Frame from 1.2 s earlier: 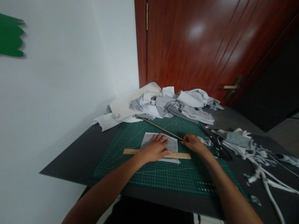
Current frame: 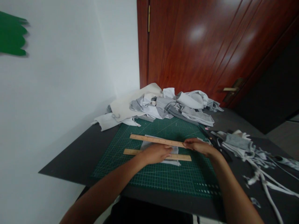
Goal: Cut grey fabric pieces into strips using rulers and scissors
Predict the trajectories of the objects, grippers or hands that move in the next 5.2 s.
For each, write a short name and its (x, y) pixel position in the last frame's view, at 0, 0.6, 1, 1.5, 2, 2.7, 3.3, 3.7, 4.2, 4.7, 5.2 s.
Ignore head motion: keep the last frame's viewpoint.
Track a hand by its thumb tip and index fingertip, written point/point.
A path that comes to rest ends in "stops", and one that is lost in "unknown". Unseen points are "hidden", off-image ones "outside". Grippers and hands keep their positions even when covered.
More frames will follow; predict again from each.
wide light wooden ruler: (157, 155) (157, 155) (157, 155) (157, 155) (157, 155) (157, 155) (157, 155) (157, 155) (157, 155) (159, 168) (159, 171)
left hand: (170, 155)/(174, 152) (170, 155)/(173, 148) (170, 156)/(168, 148) (171, 157)/(166, 149) (172, 157)/(166, 148) (172, 157)/(171, 149) (172, 156)/(172, 143) (172, 161)/(170, 142) (173, 170)/(172, 152) (181, 203)/(172, 167) (184, 211)/(172, 171)
right hand: (183, 144)/(186, 149) (183, 150)/(182, 153) (179, 149)/(179, 147) (176, 151)/(177, 153) (175, 151)/(175, 152) (175, 143)/(177, 145) (177, 140)/(178, 141) (176, 139)/(177, 141) (172, 141)/(170, 141) (171, 139)/(168, 139) (174, 140)/(169, 138)

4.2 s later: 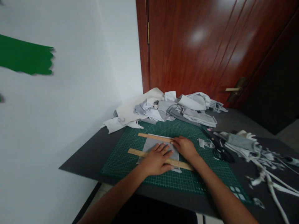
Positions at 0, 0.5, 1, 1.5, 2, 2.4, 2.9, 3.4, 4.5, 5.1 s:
wide light wooden ruler: (159, 159) (160, 166) (160, 168) (160, 168) (161, 168) (162, 167) (161, 169) (164, 168) (161, 167) (164, 170)
left hand: (174, 169)/(173, 152) (181, 199)/(172, 166) (183, 206)/(173, 170) (185, 209)/(171, 169) (183, 219)/(172, 171) (184, 216)/(169, 169) (176, 199)/(171, 177) (140, 158)/(144, 160) (127, 147)/(127, 146) (140, 157)/(143, 160)
right hand: (173, 142)/(172, 142) (173, 140)/(170, 140) (175, 141)/(171, 139) (175, 141)/(171, 139) (175, 141)/(171, 140) (174, 141)/(171, 139) (162, 163)/(161, 150) (163, 165)/(161, 153) (163, 165)/(160, 152) (165, 170)/(161, 154)

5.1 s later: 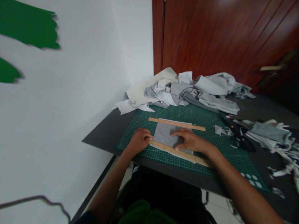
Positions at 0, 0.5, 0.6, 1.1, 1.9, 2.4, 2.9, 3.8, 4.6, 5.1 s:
left hand: (150, 138)/(153, 140) (148, 138)/(153, 141) (148, 139)/(152, 140) (129, 125)/(128, 123) (174, 156)/(173, 147) (182, 165)/(175, 146) (187, 176)/(177, 150) (191, 192)/(181, 153) (195, 193)/(181, 153) (197, 194)/(182, 153)
right hand: (175, 151)/(171, 136) (174, 150)/(171, 136) (174, 150)/(171, 136) (175, 150)/(171, 136) (182, 128)/(179, 126) (187, 126)/(183, 123) (187, 127)/(184, 123) (186, 126)/(181, 123) stops

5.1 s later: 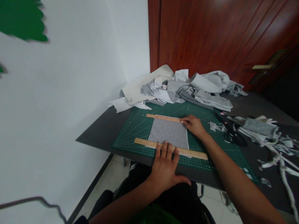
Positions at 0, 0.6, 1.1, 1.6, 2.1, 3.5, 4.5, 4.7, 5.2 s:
right hand: (182, 121)/(179, 120) (180, 119)/(184, 121) (178, 121)/(176, 119) (176, 119)/(174, 120) stops

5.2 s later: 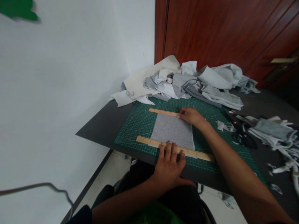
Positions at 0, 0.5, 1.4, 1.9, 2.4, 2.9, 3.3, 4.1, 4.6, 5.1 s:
right hand: (179, 116)/(180, 115) (187, 115)/(186, 113) (184, 123)/(185, 124) (178, 122)/(181, 123) (179, 118)/(181, 118) (179, 118)/(181, 119) (178, 119)/(181, 120) (178, 118)/(181, 119) (179, 118)/(181, 119) (168, 134)/(172, 136)

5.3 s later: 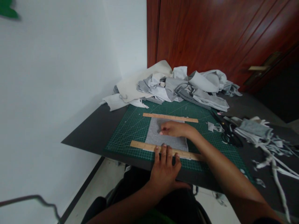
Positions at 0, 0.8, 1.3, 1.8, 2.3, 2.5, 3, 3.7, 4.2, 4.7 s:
right hand: (162, 133)/(164, 135) (169, 118)/(169, 117) (172, 118)/(174, 118) (172, 121)/(174, 119) (173, 121)/(173, 120) (173, 121)/(174, 120) (170, 120)/(171, 120) (171, 120)/(171, 120) stops

